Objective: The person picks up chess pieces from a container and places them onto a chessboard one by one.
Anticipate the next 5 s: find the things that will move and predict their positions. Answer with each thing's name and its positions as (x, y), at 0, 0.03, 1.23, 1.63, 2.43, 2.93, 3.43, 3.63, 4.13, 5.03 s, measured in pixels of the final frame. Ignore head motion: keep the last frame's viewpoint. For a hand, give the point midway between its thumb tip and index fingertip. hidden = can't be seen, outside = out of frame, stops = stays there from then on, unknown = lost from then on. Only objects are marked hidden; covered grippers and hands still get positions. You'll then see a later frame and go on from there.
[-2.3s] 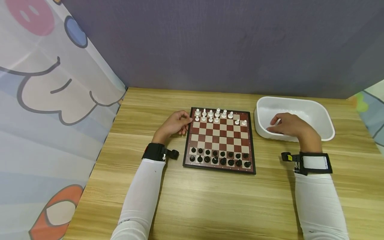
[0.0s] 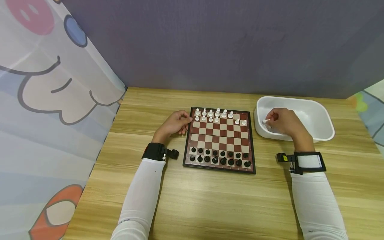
white chess pawn: (266, 121) (266, 121) (262, 112) (251, 111) (235, 117) (231, 120) stops
right hand: (271, 122) (271, 121) (268, 109) (255, 109) (238, 115) (234, 119) (233, 119) (232, 120) (235, 117) (270, 115)

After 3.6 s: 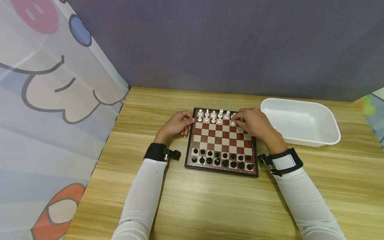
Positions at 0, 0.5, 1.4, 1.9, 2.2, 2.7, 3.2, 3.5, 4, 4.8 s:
white chess pawn: hidden hidden hidden hidden (271, 128) (271, 127) (273, 123) (272, 126) (271, 124) (263, 112)
right hand: (235, 121) (238, 118) (274, 117) (276, 127) (275, 129) (275, 129) (275, 127) (274, 127) (276, 121) (270, 109)

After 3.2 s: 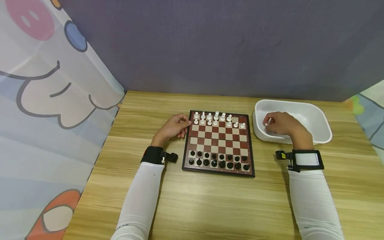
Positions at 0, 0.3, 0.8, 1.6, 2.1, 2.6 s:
white chess pawn: (268, 123) (266, 127) (265, 124) (258, 114) (246, 116) (230, 120)
right hand: (269, 127) (269, 127) (270, 122) (264, 110) (251, 113) (234, 118)

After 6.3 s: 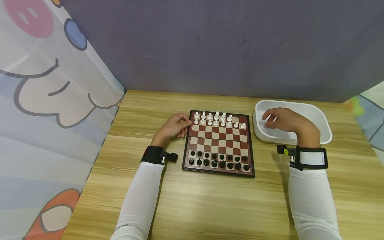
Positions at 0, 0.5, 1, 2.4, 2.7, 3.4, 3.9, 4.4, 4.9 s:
white chess rook: hidden hidden (262, 126) (262, 125) (262, 123) (260, 115) (253, 111) (247, 115) (244, 119)
right hand: (267, 124) (267, 132) (266, 131) (267, 124) (267, 121) (266, 111) (259, 110) (254, 114) (250, 117)

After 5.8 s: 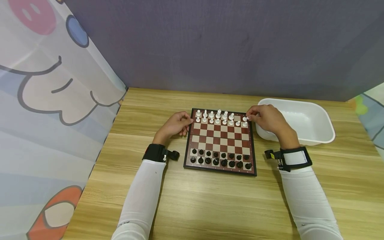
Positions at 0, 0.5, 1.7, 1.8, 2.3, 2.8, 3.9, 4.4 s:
right hand: (251, 116) (250, 115) (258, 107) (261, 108) (268, 123) (270, 132) (271, 127) (272, 120)

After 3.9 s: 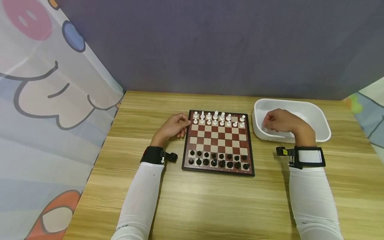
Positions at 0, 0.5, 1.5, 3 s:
white chess knight: (265, 127) (264, 122) (261, 113) (236, 117)
right hand: (268, 127) (268, 120) (265, 110) (238, 116)

